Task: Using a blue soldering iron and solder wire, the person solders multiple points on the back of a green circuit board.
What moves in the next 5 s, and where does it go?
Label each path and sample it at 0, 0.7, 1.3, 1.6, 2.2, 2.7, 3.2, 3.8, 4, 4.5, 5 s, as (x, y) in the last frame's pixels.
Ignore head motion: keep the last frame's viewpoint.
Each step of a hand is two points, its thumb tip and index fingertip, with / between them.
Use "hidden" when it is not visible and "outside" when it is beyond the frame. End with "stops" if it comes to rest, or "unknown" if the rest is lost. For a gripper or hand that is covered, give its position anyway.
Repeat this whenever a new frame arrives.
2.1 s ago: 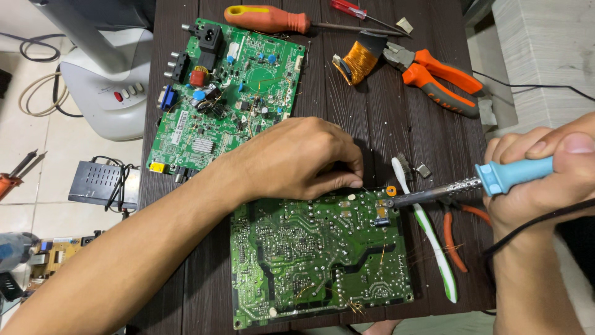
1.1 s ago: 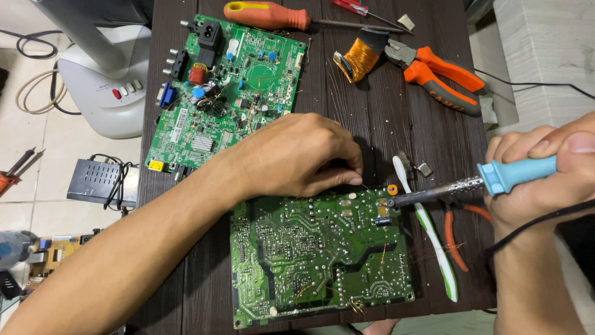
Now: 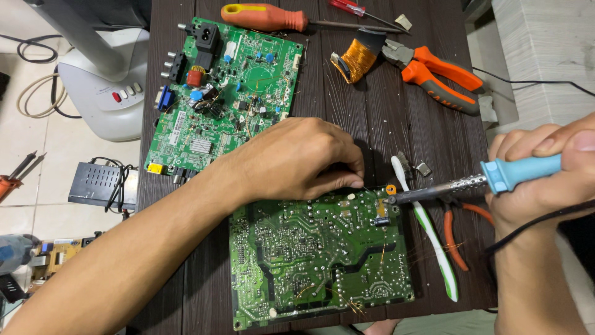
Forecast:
blue soldering iron: (494, 177) (493, 177) (521, 165) (524, 170) (506, 178) (496, 182) stops
right hand: (577, 140)/(545, 156) (574, 139)/(546, 153) (581, 125)/(575, 142) outside/(584, 152) outside/(568, 161) (580, 144)/(554, 164) stops

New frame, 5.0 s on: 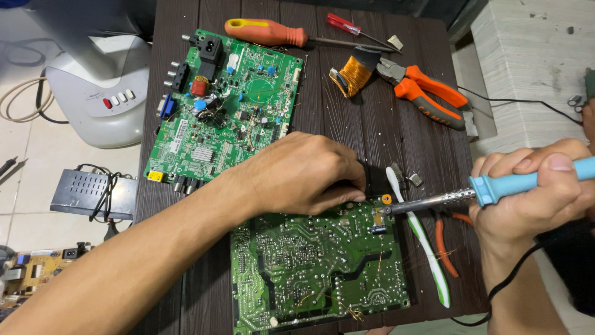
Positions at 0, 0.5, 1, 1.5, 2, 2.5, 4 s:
right hand: (553, 155)/(530, 172) (552, 158)/(530, 175) (552, 158)/(529, 173) (552, 158)/(529, 174) (553, 158)/(530, 172) (559, 159)/(535, 172) (557, 160)/(527, 184)

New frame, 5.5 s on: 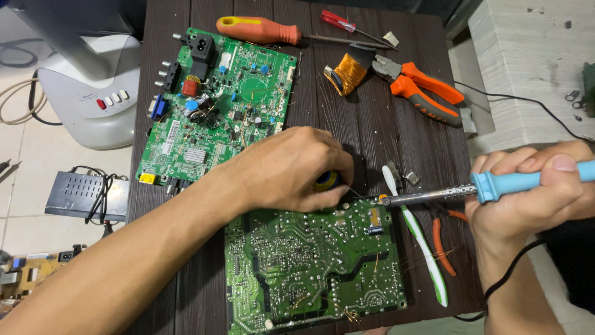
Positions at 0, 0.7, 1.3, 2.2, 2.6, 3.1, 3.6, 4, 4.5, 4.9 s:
blue and yellow solder wire spool: (324, 180) (330, 186) (334, 189) (335, 189) (336, 189) (340, 190) (340, 189) (338, 184) (328, 168) (326, 166)
left hand: (344, 190)/(341, 187) (349, 197)/(348, 189) (353, 200)/(348, 192) (354, 200)/(349, 192) (354, 199)/(349, 191) (356, 200)/(354, 192) (359, 200)/(355, 192) (357, 194)/(354, 188) (348, 179)/(347, 176) (351, 187)/(349, 175)
right hand: (559, 163)/(527, 179) (556, 159)/(526, 173) (553, 158)/(521, 185) (554, 161)/(532, 172) (561, 162)/(531, 184) (557, 161)/(531, 172) (560, 159)/(534, 176) (570, 163)/(540, 177) (561, 162)/(531, 182) (562, 160)/(538, 175)

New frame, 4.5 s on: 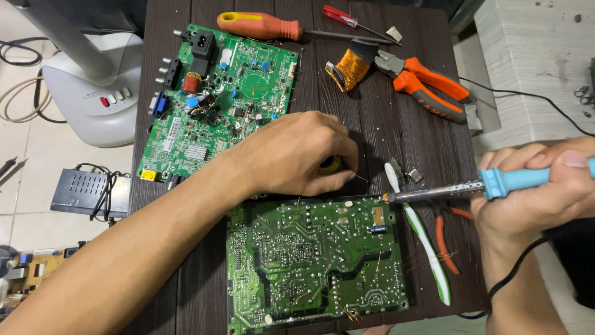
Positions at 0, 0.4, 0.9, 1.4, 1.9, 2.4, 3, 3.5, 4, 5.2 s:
blue soldering iron: (492, 183) (494, 183) (508, 177) (537, 146) outside (484, 80) (482, 88) (491, 98) (539, 144) (451, 195)
blue and yellow solder wire spool: (328, 165) (326, 163) (322, 158) (321, 152) (349, 145) (345, 148) (324, 154) (321, 160) (280, 170) (288, 184)
left hand: (349, 176)/(348, 172) (352, 184)/(350, 172) (330, 185)/(349, 147) (338, 176)/(325, 138) (348, 169)/(367, 123) (349, 176)/(381, 128) (333, 176)/(368, 161) (364, 172)/(360, 170) (306, 192)/(306, 191) (293, 200)/(296, 203)
right hand: (568, 158)/(537, 179) (570, 155)/(544, 171) (594, 158)/(555, 176) outside/(586, 136) (543, 146)/outside (399, 167)/(458, 152) (407, 171)/(471, 157) (430, 174)/(499, 168) outside/(592, 134) (538, 158)/(498, 184)

